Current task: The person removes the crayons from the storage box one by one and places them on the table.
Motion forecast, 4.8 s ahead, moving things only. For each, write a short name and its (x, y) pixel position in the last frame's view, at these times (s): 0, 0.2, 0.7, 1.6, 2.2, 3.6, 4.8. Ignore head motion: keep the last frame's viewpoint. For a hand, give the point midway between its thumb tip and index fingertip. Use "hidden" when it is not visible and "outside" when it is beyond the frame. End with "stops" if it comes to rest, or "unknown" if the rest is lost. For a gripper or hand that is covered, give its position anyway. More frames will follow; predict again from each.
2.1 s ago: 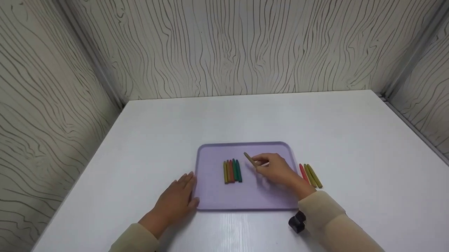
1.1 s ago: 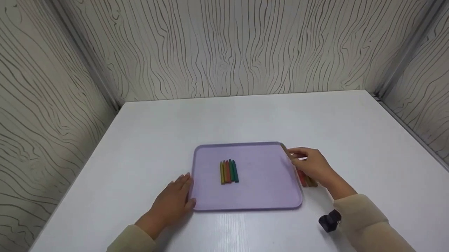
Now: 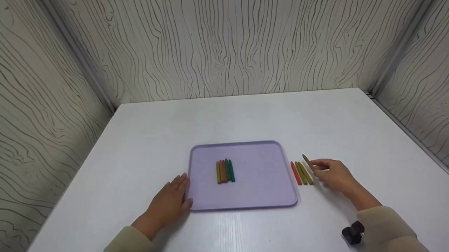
olive-brown crayon: (309, 163) (309, 167) (310, 172) stops
right hand: (316, 173) (317, 176) (318, 179) (320, 171) (315, 160) (262, 161) (236, 176)

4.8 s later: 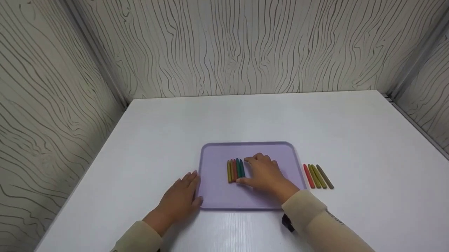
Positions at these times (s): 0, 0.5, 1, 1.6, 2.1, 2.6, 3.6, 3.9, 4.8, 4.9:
dark teal crayon: (242, 169) (242, 169) (245, 167) (246, 165) (254, 159) (269, 154) (317, 157) (324, 162) (330, 174) (330, 174)
right hand: (247, 176) (246, 179) (250, 178) (256, 175) (263, 169) (277, 164) (324, 168) (332, 174) (338, 185) (338, 185)

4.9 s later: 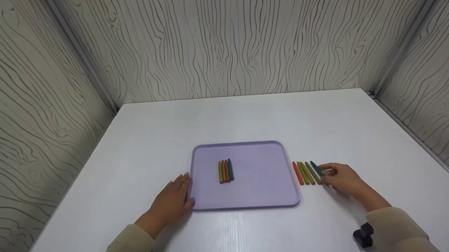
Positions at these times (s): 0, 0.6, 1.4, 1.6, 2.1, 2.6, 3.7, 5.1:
right hand: (326, 180) (325, 179) (328, 162) (322, 158) (308, 153) (285, 153) (242, 165) (238, 175)

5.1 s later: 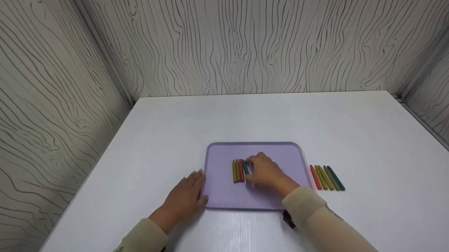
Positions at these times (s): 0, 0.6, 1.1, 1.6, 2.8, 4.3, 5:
green crayon: (246, 168) (246, 169) (247, 167) (260, 161) (317, 159) (340, 178) (341, 179)
right hand: (252, 176) (253, 178) (256, 178) (269, 171) (326, 170) (349, 187) (352, 173)

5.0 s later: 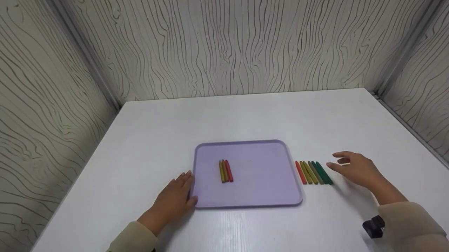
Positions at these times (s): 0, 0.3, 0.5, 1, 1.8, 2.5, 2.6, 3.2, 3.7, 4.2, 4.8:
right hand: (334, 167) (332, 160) (329, 156) (314, 152) (278, 152) (248, 162) (245, 164) (237, 172) (237, 176) (235, 179) (238, 175)

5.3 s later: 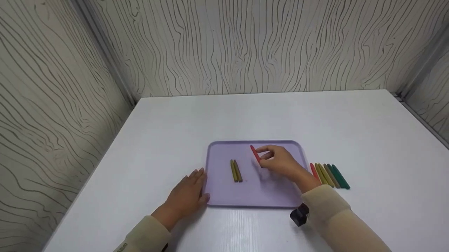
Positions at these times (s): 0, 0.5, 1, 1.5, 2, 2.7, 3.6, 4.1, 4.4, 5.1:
red crayon: (256, 155) (278, 152) (309, 153) (330, 157) (345, 170) (345, 176) (346, 177) (346, 177) (346, 177) hidden
right hand: (264, 164) (285, 160) (316, 160) (337, 168) (351, 179) (354, 185) (357, 165) (349, 157) (336, 154) (295, 155)

